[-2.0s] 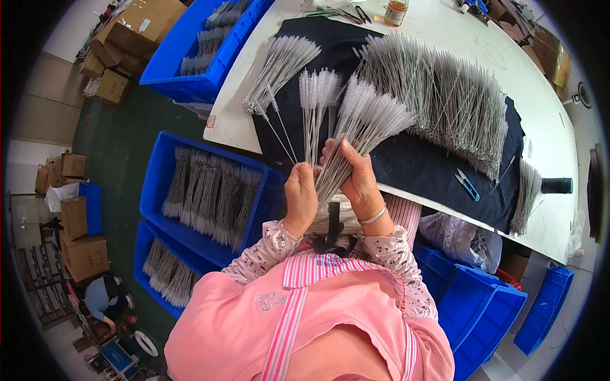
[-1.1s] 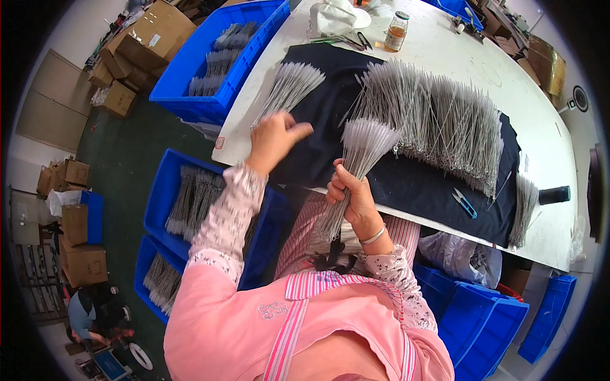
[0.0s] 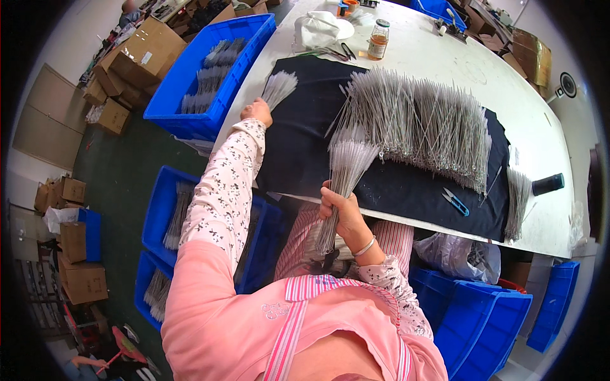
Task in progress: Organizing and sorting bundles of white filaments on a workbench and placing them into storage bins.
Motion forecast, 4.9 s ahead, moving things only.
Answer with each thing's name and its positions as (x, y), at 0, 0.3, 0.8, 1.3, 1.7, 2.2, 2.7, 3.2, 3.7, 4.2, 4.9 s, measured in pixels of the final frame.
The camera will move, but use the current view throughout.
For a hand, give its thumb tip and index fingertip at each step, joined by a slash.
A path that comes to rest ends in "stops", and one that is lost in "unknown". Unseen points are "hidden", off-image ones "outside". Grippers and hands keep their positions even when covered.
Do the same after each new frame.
bundle of white wire brushes: (343, 181) (341, 180) (325, 169) (308, 157) (305, 161) (294, 158) (276, 134) (284, 121) (288, 123) (293, 127) (355, 186)
bundle of white wire brushes: (273, 95) (246, 100) (246, 128) hidden hidden hidden hidden hidden hidden hidden hidden
left hand: (262, 113)/(255, 105) (249, 116)/(249, 116) (252, 144)/(258, 134) (310, 180)/(309, 160) (320, 188)/(305, 162) (314, 180)/(321, 168) (285, 115)/(297, 114) (273, 102)/(281, 94) (276, 118)/(298, 107) (279, 152)/(319, 125) (354, 229)/(357, 193)
right hand: (325, 190)/(325, 185) (324, 191)/(324, 187) (310, 168)/(310, 174) (319, 152)/(310, 159) (323, 166)/(317, 157) (305, 183)/(314, 156) (271, 158)/(284, 116) (253, 98)/(255, 94) (268, 130)/(278, 127) (280, 225)/(294, 200) (335, 234)/(369, 188)

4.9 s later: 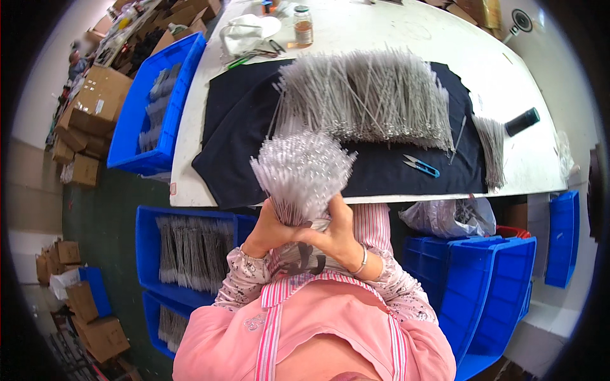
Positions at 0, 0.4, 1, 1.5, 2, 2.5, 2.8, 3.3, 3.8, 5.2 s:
bundle of white wire brushes: (301, 183) (386, 198) (508, 274) (484, 274) hidden hidden hidden hidden hidden hidden
left hand: (314, 225)/(307, 189) (364, 247)/(367, 189) (449, 269)/(480, 230) (388, 208)/(391, 182) (391, 222)/(392, 194) (383, 213)/(371, 184) (361, 198)/(345, 167) (281, 192)/(267, 173) (306, 192)/(295, 168) (306, 87)/(299, 92)
right hand: (292, 236)/(315, 181) (364, 217)/(367, 195) (505, 281)/(502, 263) (476, 286)/(482, 280) (457, 260)/(467, 252) (417, 181)/(422, 166) (431, 124)/(433, 113) (364, 67)/(373, 72) (362, 97)/(369, 103) (338, 106)/(340, 99)

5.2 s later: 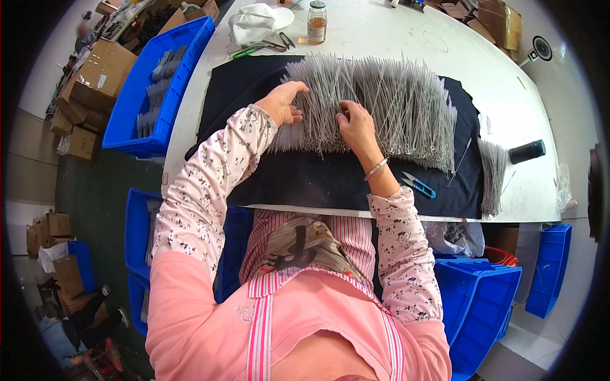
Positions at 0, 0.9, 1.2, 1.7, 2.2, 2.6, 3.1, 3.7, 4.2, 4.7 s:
bundle of white wire brushes: hidden (325, 107) (316, 99) (302, 89) (297, 87) (288, 105) (221, 148) (232, 161) (222, 175) (212, 169)
left hand: (307, 89)/(299, 92) (345, 91)/(323, 94) (327, 95)/(305, 95) (310, 86)/(311, 81) (309, 88)/(296, 74) (319, 111)/(317, 106) (253, 136)/(243, 129) (239, 166)/(228, 151) (260, 184)/(264, 176) (235, 133)/(216, 109)
right hand: (339, 113)/(342, 104) (347, 115)/(343, 109) (338, 114)/(332, 109) (326, 107)/(323, 99) (326, 92)/(321, 90) (331, 90)/(308, 105) (313, 89)/(299, 93) (258, 216)/(253, 208) (254, 186)/(252, 209) (150, 145)/(153, 112)

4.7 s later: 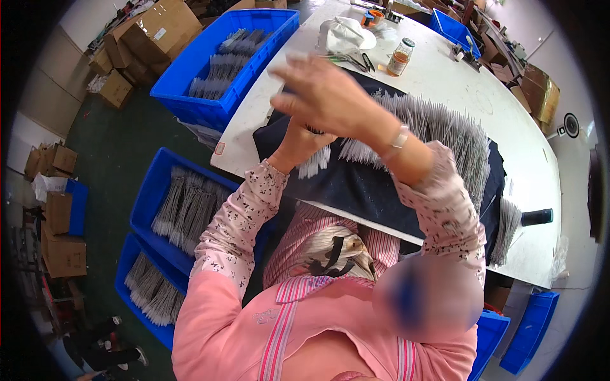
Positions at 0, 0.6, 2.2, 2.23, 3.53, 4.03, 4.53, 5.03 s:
bundle of white wire brushes: (315, 152) (313, 139) (333, 171) (331, 172) (316, 161) (320, 160) (320, 158) (325, 160)
left hand: (337, 129)/(327, 100) (326, 111)/(315, 85) (339, 231)/(338, 215) (338, 230)/(337, 215) (322, 214)/(315, 196) (328, 212)/(320, 192) (331, 211)/(318, 186) (331, 210)/(315, 187)
right hand: (275, 102)/(281, 73) (287, 92)/(287, 87) (341, 189)/(336, 171) (342, 187)/(337, 171) (333, 171)/(330, 168) (325, 175)/(325, 167) (327, 171)/(324, 163) (344, 167)/(342, 165)

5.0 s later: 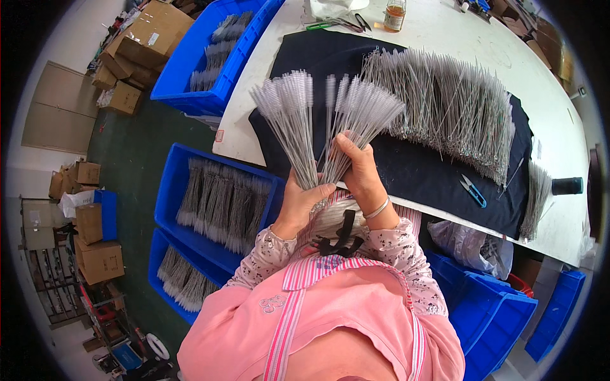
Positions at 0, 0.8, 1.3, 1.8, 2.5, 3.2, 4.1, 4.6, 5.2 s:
bundle of white wire brushes: (319, 133) (325, 135) (324, 137) (321, 138) (335, 133) (340, 133) (338, 144) (351, 155) (345, 121)
left hand: (332, 186)/(315, 163) (332, 189)/(325, 166) (333, 189)/(329, 166) (330, 193)/(328, 167) (343, 195)/(320, 166) (347, 193)/(313, 174) (343, 209)/(335, 183) (334, 225)/(345, 210) (314, 176)/(316, 155)
right hand: (339, 138)/(338, 136) (338, 138)/(333, 134) (335, 140)/(334, 132) (343, 137)/(339, 131) (347, 143)/(331, 136) (359, 143)/(337, 133) (349, 161)/(322, 136) (327, 173)/(319, 146) (315, 136)/(332, 125)

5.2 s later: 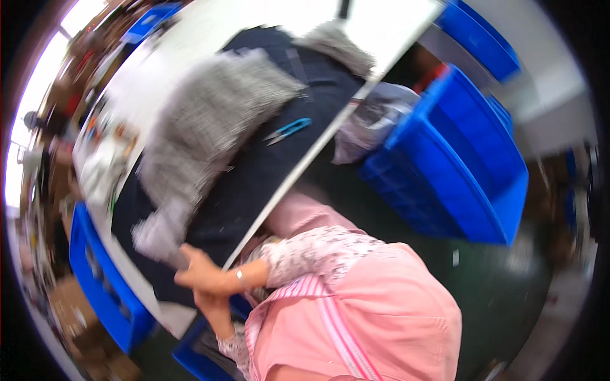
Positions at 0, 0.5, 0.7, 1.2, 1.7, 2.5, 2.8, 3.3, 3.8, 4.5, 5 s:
bundle of white wire brushes: (172, 248) (143, 242) (148, 243) (120, 246) (116, 247) (133, 244) stops
bundle of white wire brushes: hidden hidden hidden hidden hidden hidden hidden hidden (194, 137) (190, 132) (178, 145)
left hand: (217, 281)/(204, 269) (179, 260)/(166, 264) (182, 263)/(168, 273) (152, 257)/(146, 267) (143, 259)/(134, 272) (144, 215)/(148, 212) (196, 115)/(198, 121) (211, 119)/(187, 138) (203, 129)/(197, 137) (200, 122)/(199, 124) (178, 129)/(179, 132)
right hand: (179, 272)/(179, 251) (205, 252)/(198, 236) (234, 251)/(219, 233) (262, 260)/(230, 250) (262, 261)/(229, 249) (248, 82)/(253, 79) (225, 88)/(233, 77) (225, 110)/(217, 91) (224, 107)/(219, 90) (220, 114)/(220, 92) (212, 115)/(210, 109)

